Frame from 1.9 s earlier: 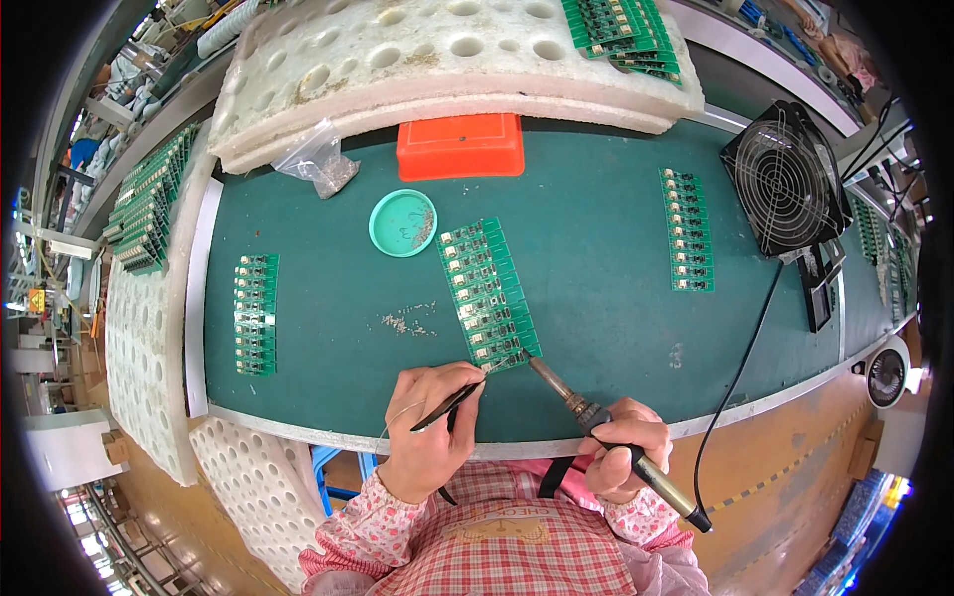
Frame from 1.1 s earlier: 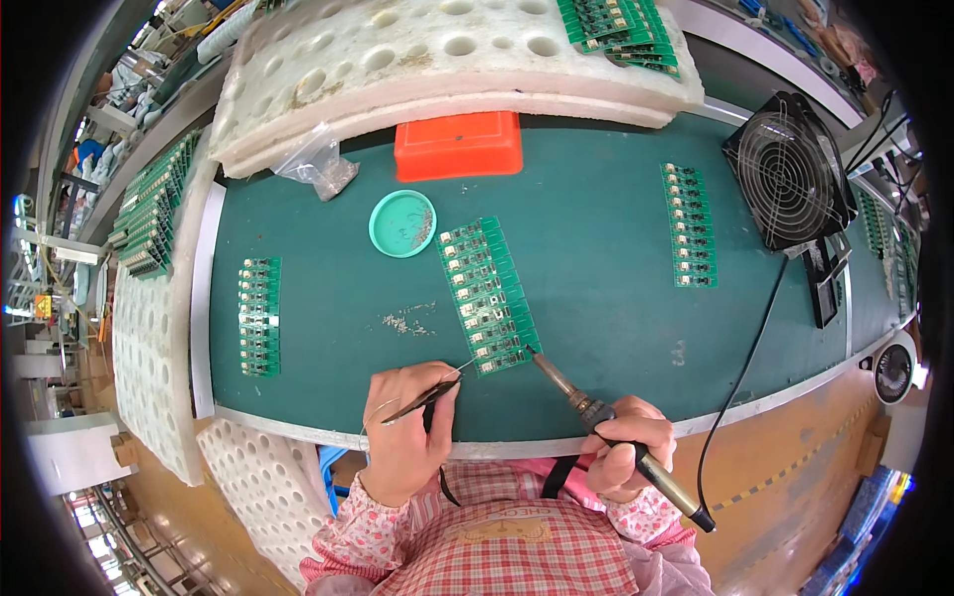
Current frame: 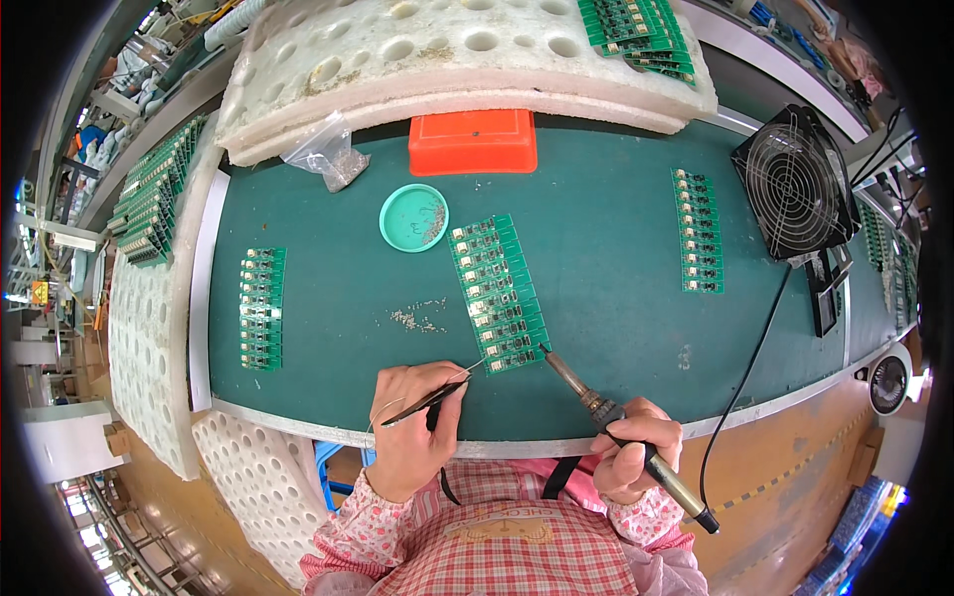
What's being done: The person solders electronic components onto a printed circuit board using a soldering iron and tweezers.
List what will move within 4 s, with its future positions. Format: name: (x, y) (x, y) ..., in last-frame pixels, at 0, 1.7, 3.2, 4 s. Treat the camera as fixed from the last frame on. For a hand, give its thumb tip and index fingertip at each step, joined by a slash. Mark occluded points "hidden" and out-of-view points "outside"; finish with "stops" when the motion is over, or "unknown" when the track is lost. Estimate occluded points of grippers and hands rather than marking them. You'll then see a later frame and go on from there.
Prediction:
soldering iron: (625, 431) (621, 441) (568, 459) (579, 459)
black tweezers: (426, 402) (453, 403) stops
thin solder wire: (402, 399) (423, 400) stops
left hand: (455, 386)/(458, 377) (480, 385)/(486, 372) stops
right hand: (619, 449)/(619, 422) (609, 460)/(610, 431) (543, 449)/(546, 442) (560, 447)/(560, 441)

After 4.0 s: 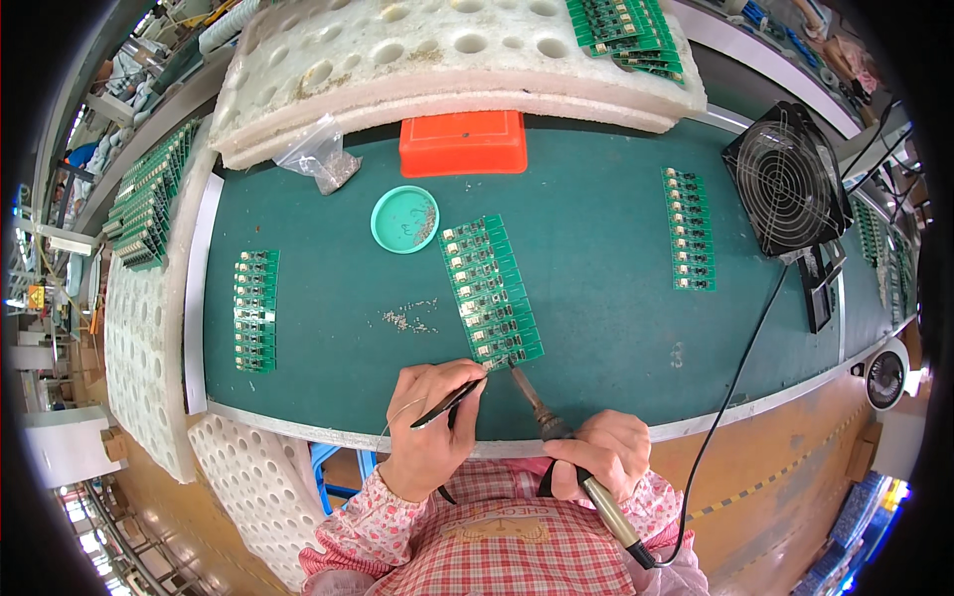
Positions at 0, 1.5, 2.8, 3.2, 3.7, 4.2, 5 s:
soldering iron: (572, 457) (626, 396) (606, 461) (596, 475) (649, 457) (614, 464) (757, 431)
black tweezers: (447, 404) (407, 390) stops
thin solder wire: (414, 402) (485, 427) (488, 408) (487, 407) (491, 412) (496, 409) (485, 411)
left hand: (474, 385)/(478, 371) (544, 438)/(523, 437) (537, 403)/(532, 392) (537, 401)/(530, 393) (543, 401)/(530, 404) (547, 401)/(536, 402) (545, 407)/(535, 410)
right hand: (553, 446)/(552, 439) (599, 422)/(597, 408) (588, 447)/(593, 446) (572, 466)/(579, 456) (625, 449)/(644, 441) (598, 449)/(603, 449) (752, 410)/(757, 408)

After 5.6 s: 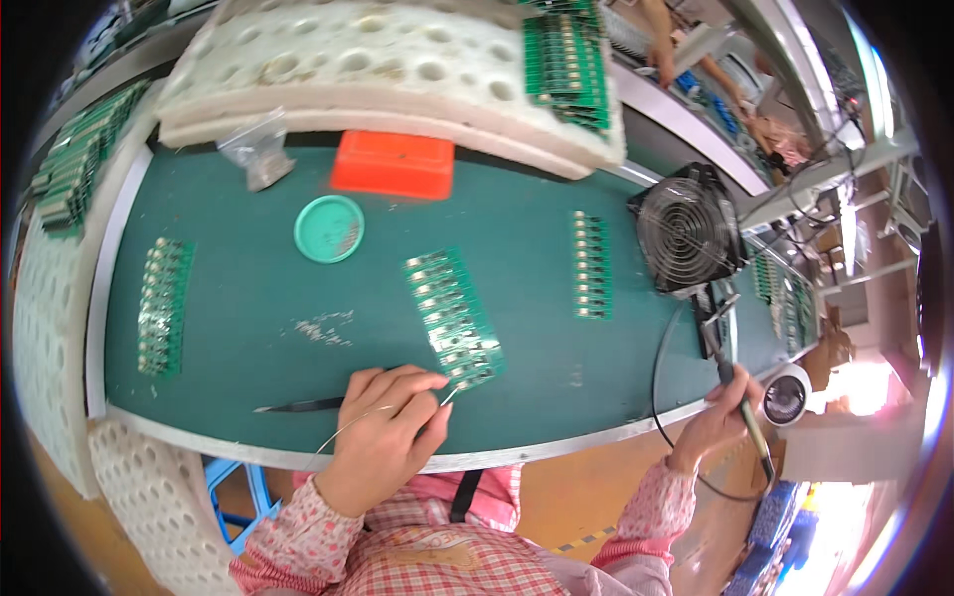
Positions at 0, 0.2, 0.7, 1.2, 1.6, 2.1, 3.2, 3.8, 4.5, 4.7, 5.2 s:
soldering iron: (735, 390) (635, 436) (545, 447) (527, 452) (517, 466) (553, 448) (537, 466) (582, 447) (543, 458) (536, 458) (513, 479)
thin solder wire: (382, 408) (374, 409) (385, 418) (386, 422) (382, 423) (384, 419) (383, 418) (405, 431) (401, 424) stops
left hand: (440, 410)/(423, 421) (435, 409)/(426, 407) (442, 409)/(438, 397) (445, 410)/(440, 395) (442, 410)/(433, 405) (445, 411)/(432, 409) (443, 419)/(433, 409) (460, 429)/(445, 431) (456, 412)/(447, 409) stops
right hand: (739, 375)/(733, 372) (631, 423)/(631, 418) (509, 430)/(521, 425) (496, 433)/(503, 429) (490, 444)/(497, 441) (518, 431)/(531, 428) (510, 449)/(525, 443) (555, 437)/(573, 431) (514, 440)/(522, 437) (509, 441)/(514, 438) (488, 457)/(493, 447)

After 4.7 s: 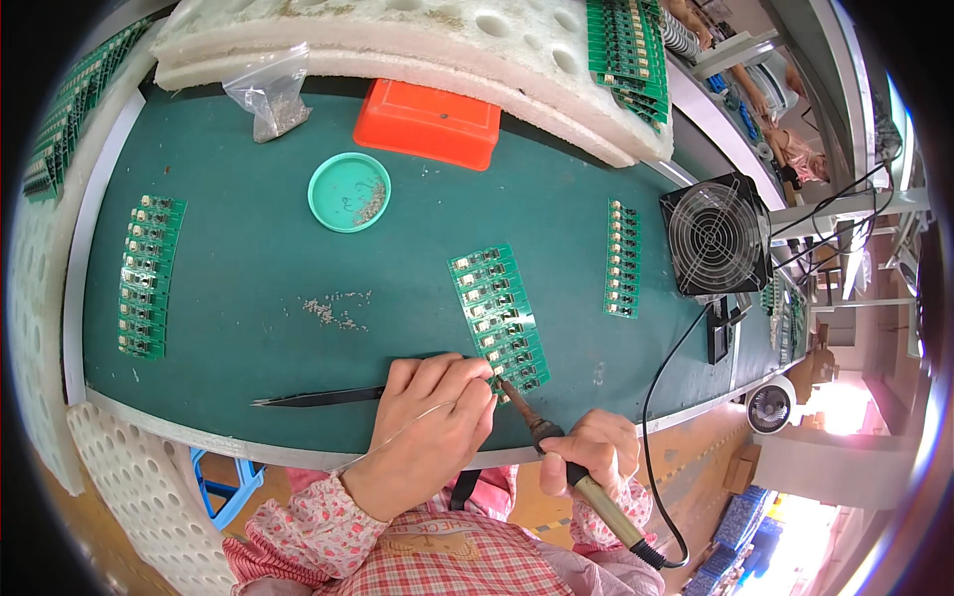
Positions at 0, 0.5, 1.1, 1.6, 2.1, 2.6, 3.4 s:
soldering iron: (568, 462) (543, 482) (629, 457) (642, 452) (589, 411) (593, 444) (572, 448)
thin solder wire: (422, 414) (421, 414) (418, 424) (413, 440) (382, 423) (401, 414) (406, 414)
left hand: (485, 405)/(476, 402) (481, 407)/(475, 402) outside (509, 473)/(513, 473) (455, 418)/(437, 429) (463, 407)/(443, 429) (469, 405)/(456, 416)
right hand: (539, 441)/(550, 441) (516, 457)/(527, 449) (618, 450)/(628, 442) (632, 442)/(646, 433) (549, 405)/(572, 396) (555, 428)/(577, 425) (537, 428)/(555, 426)

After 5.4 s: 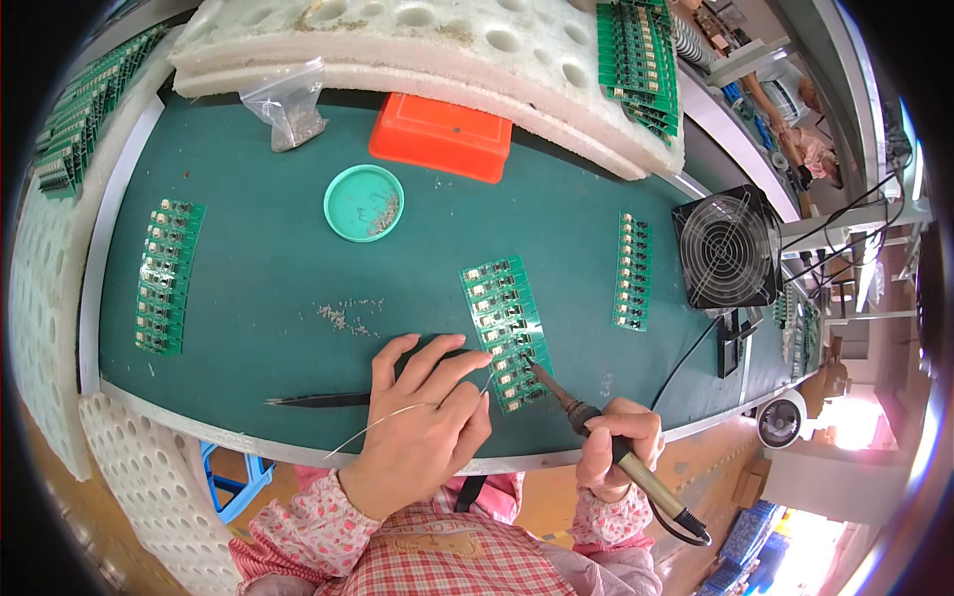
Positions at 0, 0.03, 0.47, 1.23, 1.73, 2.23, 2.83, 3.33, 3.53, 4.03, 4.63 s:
soldering iron: (608, 441) (609, 441) (578, 442) (558, 453) (621, 435) (588, 431) (587, 378) (511, 386) (516, 385) (496, 383) (517, 390)
black tweezers: (332, 399) (332, 399) (332, 399) (332, 399) (332, 399) (332, 399) (355, 411) (374, 421) (334, 418) (310, 396) (320, 331)
thin solder wire: (410, 407) (410, 405) (412, 406) (412, 407) (412, 424) (410, 399) (342, 440) (332, 419) (283, 403) (265, 379) (273, 333)
wide green circuit board panel: (507, 332) (507, 332) (507, 332) (507, 332) (507, 332) (507, 332) (507, 332) (463, 362) (465, 357) (451, 354) (450, 357)
left hand: (476, 403)/(461, 413) (476, 400)/(461, 411) (480, 396)/(468, 399) (476, 396)/(464, 403) (480, 407)/(468, 412) (477, 384)/(463, 392) (382, 423)/(387, 399) (367, 414)/(375, 397) (355, 397)/(348, 388) (333, 398)/(327, 388) (348, 330)/(353, 310)
right hand: (581, 424)/(599, 422) (579, 423)/(598, 421) (547, 423)/(562, 420) (526, 433)/(542, 432) (592, 419)/(609, 416) (557, 412)/(578, 410) (544, 388)/(570, 356) (469, 409)/(502, 364) (470, 405)/(503, 361) (450, 406)/(488, 355) (470, 417)/(504, 366)

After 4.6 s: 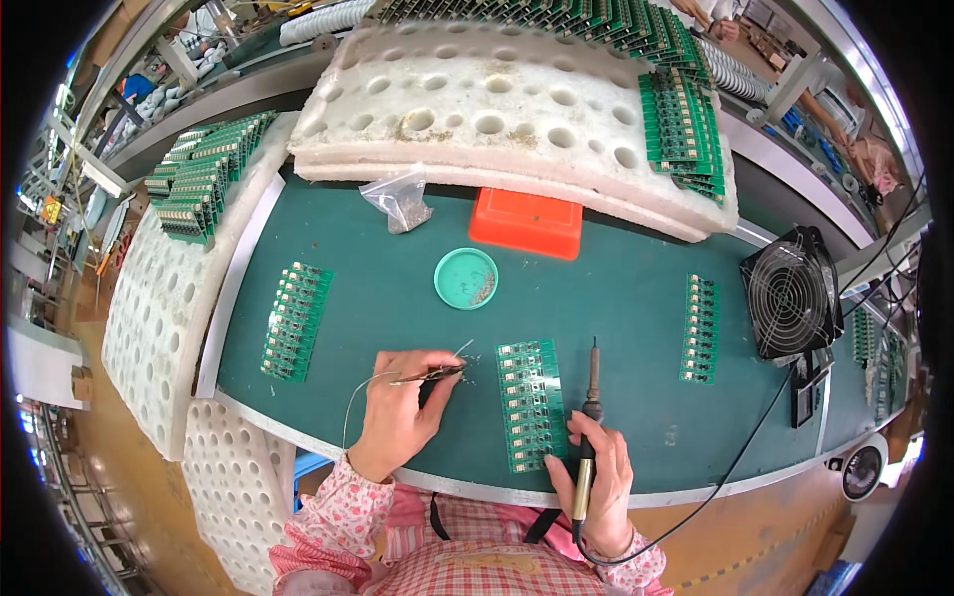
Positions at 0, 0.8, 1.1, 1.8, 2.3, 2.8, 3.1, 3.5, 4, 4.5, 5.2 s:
soldering iron: (589, 437) (585, 443) (570, 442) (578, 446) (584, 448) (610, 476) (606, 476) (601, 472) (600, 472) (587, 474) (567, 486)
black tweezers: (426, 375) (428, 380) (448, 397) (473, 423) (474, 427) (476, 427) (476, 429) (476, 428) (479, 429) stops
thin solder wire: (386, 375) (388, 379) (405, 396) (427, 419) (426, 422) (428, 421) stops
left hand: (449, 379)/(454, 363) (451, 380)/(458, 367) (473, 398)/(479, 386) (494, 424)/(501, 410) (492, 423)/(500, 409) (495, 421)/(499, 408) stops
right hand: (547, 459)/(578, 415) (542, 467)/(571, 422) (533, 468)/(553, 425) unknown

